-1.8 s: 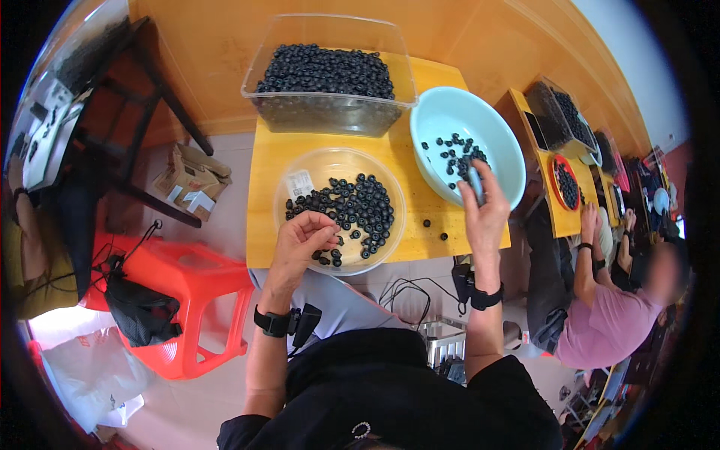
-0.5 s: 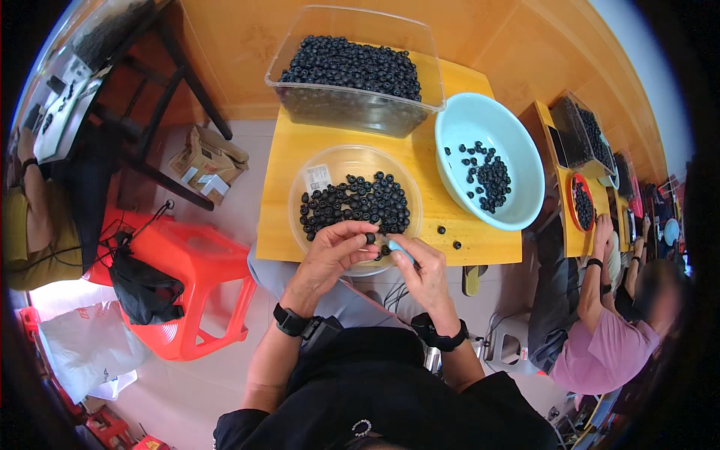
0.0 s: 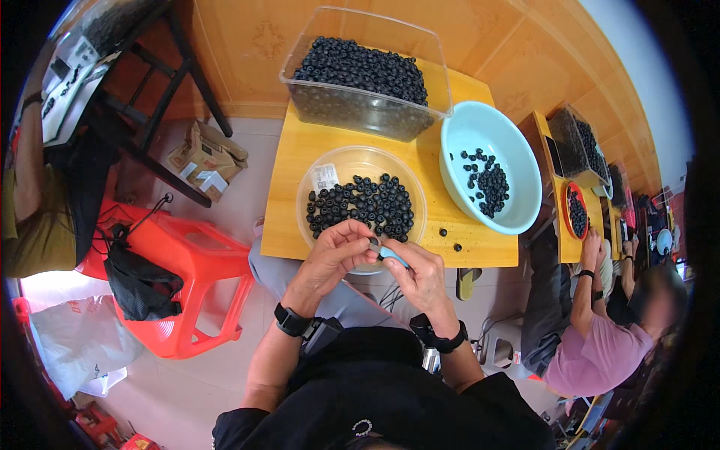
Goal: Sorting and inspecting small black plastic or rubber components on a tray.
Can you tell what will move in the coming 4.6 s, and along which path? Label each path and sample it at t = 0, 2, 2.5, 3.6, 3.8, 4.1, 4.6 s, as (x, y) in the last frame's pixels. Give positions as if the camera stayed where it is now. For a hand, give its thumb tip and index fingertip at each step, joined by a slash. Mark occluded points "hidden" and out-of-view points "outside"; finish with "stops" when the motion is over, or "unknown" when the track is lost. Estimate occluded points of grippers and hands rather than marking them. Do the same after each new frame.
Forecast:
small knife with light blue handle: (389, 254) (427, 232) (413, 235) (388, 256) (389, 255) (386, 255) (397, 250)
right hand: (386, 259)/(388, 243) (421, 233)/(425, 222) (408, 238)/(410, 229) (386, 261)/(386, 245) stops

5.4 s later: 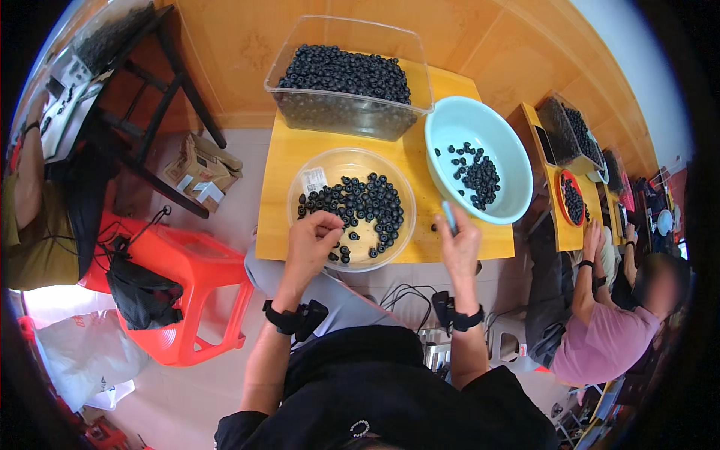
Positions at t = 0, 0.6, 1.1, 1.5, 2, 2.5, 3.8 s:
small knife with light blue handle: (449, 216) (413, 238) (387, 250) (376, 254) (376, 251) (393, 242) (419, 233)
left hand: (342, 232)/(341, 226) (356, 239)/(358, 233) (347, 234)/(352, 226) (350, 241)/(355, 233) (350, 242)/(353, 237) (352, 248)/(354, 239) (351, 247)/(352, 246)
right hand: (442, 217)/(449, 206) (407, 240)/(408, 232) (382, 253)/(384, 239) (373, 261)/(375, 246) (374, 256)/(376, 242) (378, 253)/(382, 235) (413, 237)/(414, 230)

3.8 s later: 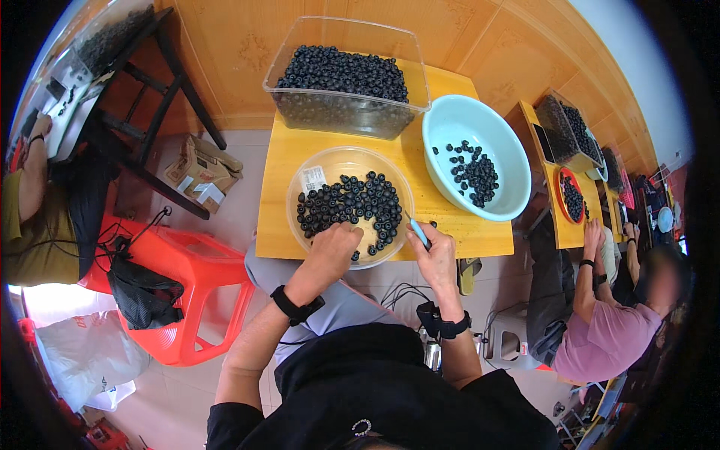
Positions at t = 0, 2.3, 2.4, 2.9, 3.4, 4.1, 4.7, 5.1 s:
small knife with light blue handle: (417, 231) (490, 192) (483, 199) (424, 229) (404, 239) (371, 255) (372, 251) (390, 244)
left hand: (350, 245)/(351, 244) (345, 238)/(347, 230) (345, 239)/(346, 233) (353, 254)/(357, 248) (351, 241)/(350, 231) (345, 247)/(348, 236) stops
right hand: (411, 235)/(412, 228) (469, 193)/(479, 178) (470, 196)/(480, 182) (416, 233)/(419, 225) (396, 242)/(398, 233) (369, 263)/(369, 248) (372, 255)/(373, 242) (378, 252)/(381, 236)

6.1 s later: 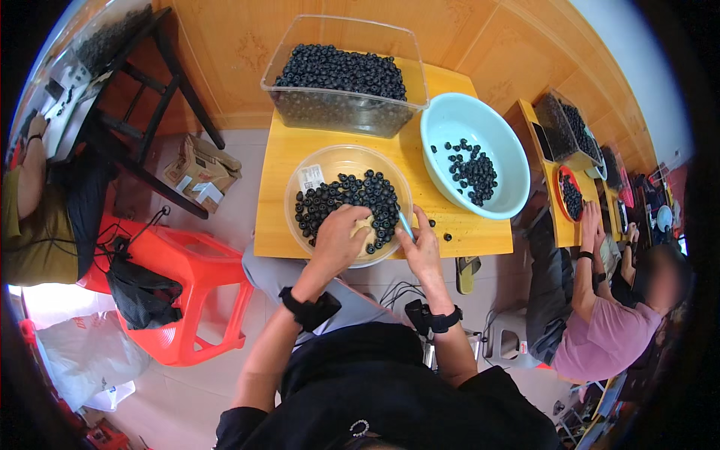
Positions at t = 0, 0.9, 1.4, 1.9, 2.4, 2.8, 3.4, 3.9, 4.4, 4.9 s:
small knife with light blue handle: (405, 225) (410, 221) (408, 221) (409, 221) (384, 240) (372, 251) (371, 250) (390, 246) (410, 234) (441, 209)
left hand: (366, 231)/(367, 215) (357, 242)/(364, 234) (358, 235)/(362, 230) (369, 233)/(370, 228) (349, 242)/(355, 232) (347, 243)/(352, 234) (345, 245)/(347, 239) (351, 246)/(351, 238) (356, 243)/(356, 234) (349, 234)/(346, 226)
right hand: (399, 231)/(415, 207) (399, 232)/(411, 207) (399, 232)/(411, 208) (399, 231)/(411, 206) (392, 246)/(387, 237) (375, 258)/(375, 247) (376, 254)/(373, 243) (377, 255)/(379, 238) (397, 240)/(401, 225) (435, 214)/(440, 204)

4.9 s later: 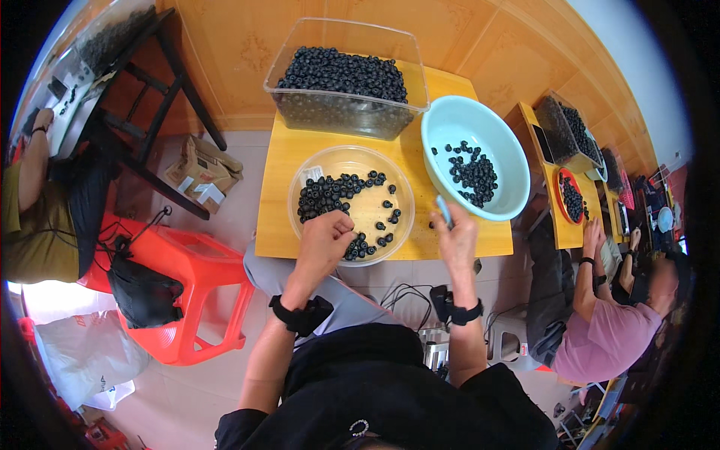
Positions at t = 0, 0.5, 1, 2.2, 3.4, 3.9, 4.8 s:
small knife with light blue handle: (443, 210) (415, 231) (412, 233) hidden (390, 250) (414, 235) (407, 236)
small black round component: hidden hidden hidden (355, 246) (367, 258) hidden hidden
left hand: (351, 234)/(349, 226) (352, 244)/(350, 235) (349, 244)/(350, 236) (344, 244)/(347, 237) (361, 259)/(356, 251) (355, 245)/(355, 237) (348, 253)/(350, 244)
right hand: (437, 215)/(442, 205) (411, 234)/(412, 228) (410, 237)/(409, 230) unknown

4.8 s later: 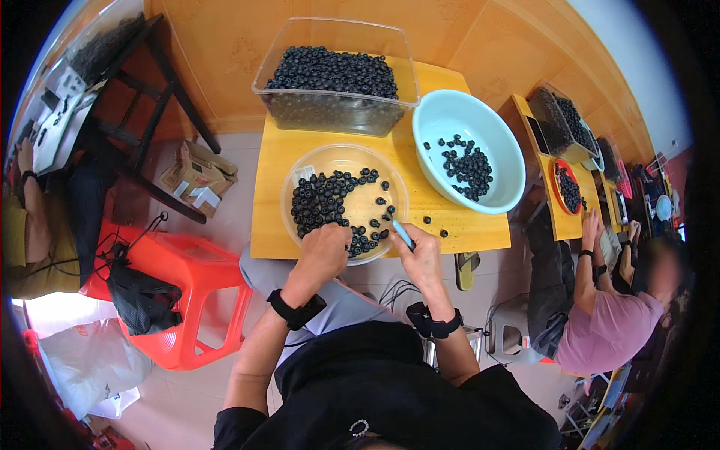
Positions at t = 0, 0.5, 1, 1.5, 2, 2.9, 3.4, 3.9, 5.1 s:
small knife with light blue handle: (402, 233) (399, 238) (369, 249) (370, 246) (394, 235) (433, 212) (404, 229) (408, 230) (372, 249)
small black round component: hidden (348, 231) (353, 235) (353, 238) (354, 244) hidden hidden hidden hidden
left hand: (343, 252)/(344, 243) (349, 236)/(350, 226) (341, 234)/(346, 225) (343, 235)/(347, 228) (345, 242)/(349, 234) (344, 230)/(342, 224) (355, 237)/(359, 226) (350, 235)/(356, 219) (345, 239)/(348, 235)
right hand: (394, 237)/(396, 231) (388, 241)/(389, 234) (370, 255)/(370, 244) (371, 253)/(372, 243) (385, 239)/(389, 228) (426, 214)/(433, 202) (398, 233)/(401, 224) (400, 233)/(403, 223) (371, 254)/(372, 242)

